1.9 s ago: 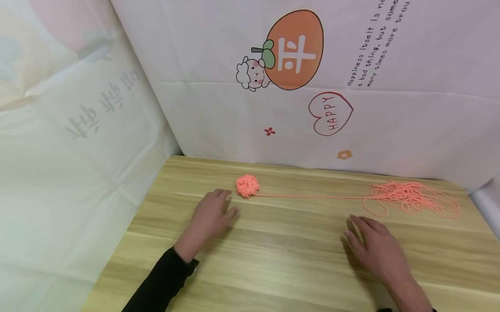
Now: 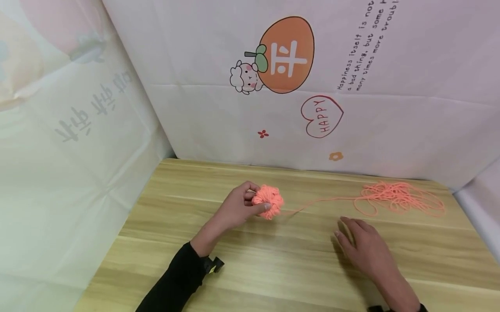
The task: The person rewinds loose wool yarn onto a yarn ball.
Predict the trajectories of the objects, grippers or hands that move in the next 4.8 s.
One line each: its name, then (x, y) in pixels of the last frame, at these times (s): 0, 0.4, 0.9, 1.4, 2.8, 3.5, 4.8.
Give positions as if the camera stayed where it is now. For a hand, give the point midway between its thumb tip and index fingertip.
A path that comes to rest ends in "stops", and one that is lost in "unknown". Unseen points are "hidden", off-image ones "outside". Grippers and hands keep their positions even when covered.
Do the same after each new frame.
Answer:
coral yarn ball: (268, 202) (269, 201) (272, 200) (277, 204) (278, 227) (270, 208) (282, 216)
left hand: (270, 200) (271, 200) (272, 198) (277, 200) (282, 219) (272, 205) (281, 207)
right hand: (344, 224) (316, 202) (288, 213) (289, 217) (298, 212) (285, 226) (280, 222)

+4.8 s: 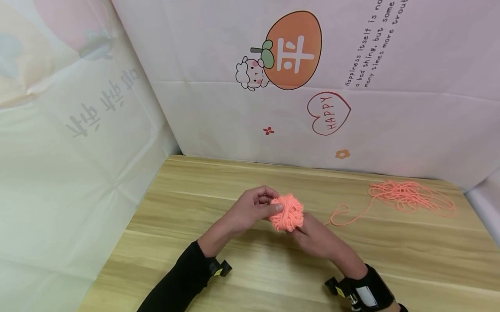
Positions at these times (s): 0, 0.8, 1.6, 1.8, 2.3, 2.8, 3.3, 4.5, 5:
coral yarn ball: (287, 213) (284, 235) (276, 218) (274, 208) (273, 198) (290, 227) (289, 241) (274, 200) (282, 204)
left hand: (286, 204) (288, 224) (279, 209) (275, 201) (272, 191) (290, 217) (293, 231) (272, 196) (279, 200)
right hand: (285, 220) (299, 215) (295, 220) (294, 220) (293, 222) (288, 225) (296, 220) (289, 225) (287, 223)

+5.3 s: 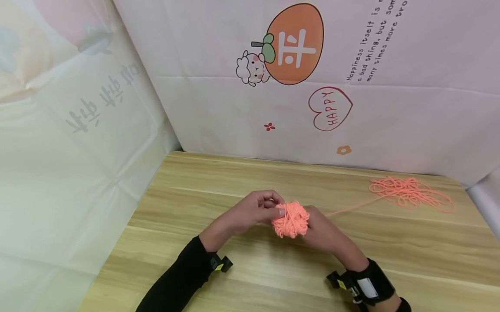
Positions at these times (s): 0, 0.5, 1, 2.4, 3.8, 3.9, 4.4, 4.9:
coral yarn ball: (291, 219) (288, 233) (282, 228) (283, 200) (281, 230) (280, 227) (275, 205) (276, 195)
loose coral yarn: (405, 191) (405, 191) (403, 192) (393, 195) stops
left hand: (288, 211) (291, 224) (285, 222) (280, 194) (284, 224) (282, 220) (275, 200) (274, 190)
right hand: (288, 221) (298, 212) (297, 213) (290, 218) (297, 215) (296, 215) (293, 218) (290, 222)

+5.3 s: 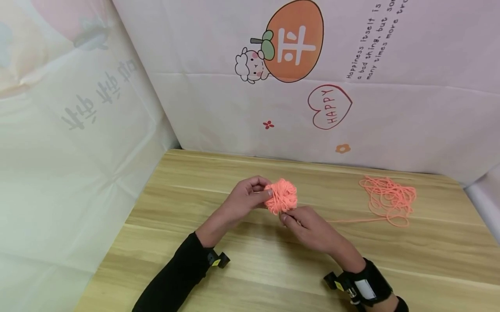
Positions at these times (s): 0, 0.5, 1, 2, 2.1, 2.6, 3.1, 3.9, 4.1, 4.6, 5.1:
coral yarn ball: (280, 197) (287, 220) (283, 228) (276, 197) (277, 197) (279, 195) (286, 224) (279, 223) (277, 216) (275, 197) (279, 192)
left hand: (278, 191) (287, 210) (286, 220) (275, 192) (275, 192) (277, 190) (287, 213) (282, 213) (279, 207) (274, 191) (275, 188)
right hand: (288, 220) (292, 216) (300, 210) (292, 219) (292, 220) (289, 220) (288, 217) (296, 210) (295, 211) (293, 218) (293, 218)

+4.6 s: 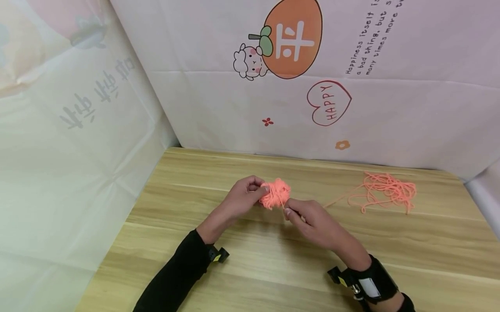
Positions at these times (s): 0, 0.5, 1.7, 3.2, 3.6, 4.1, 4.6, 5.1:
coral yarn ball: (274, 194) (278, 189) (287, 200) (291, 226) (291, 236) (282, 215) (274, 192) (278, 187)
left hand: (273, 188) (275, 185) (287, 201) (293, 225) (294, 234) (283, 215) (277, 192) (279, 187)
right hand: (292, 216) (293, 215) (294, 197) (299, 212) (300, 213) (297, 208) stops

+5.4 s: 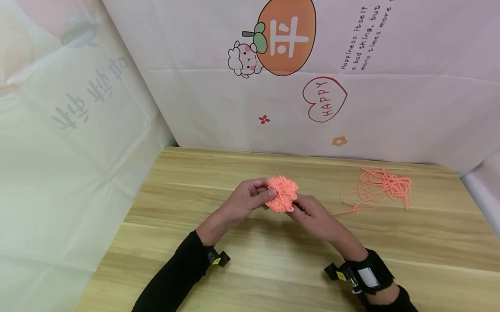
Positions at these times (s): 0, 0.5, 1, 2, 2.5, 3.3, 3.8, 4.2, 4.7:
coral yarn ball: (281, 194) (288, 217) (286, 223) (275, 194) (275, 187) (285, 216) (282, 221) (278, 217) (275, 202)
left hand: (282, 193) (289, 215) (286, 222) (275, 194) (275, 187) (285, 215) (280, 219) (275, 213) (278, 199)

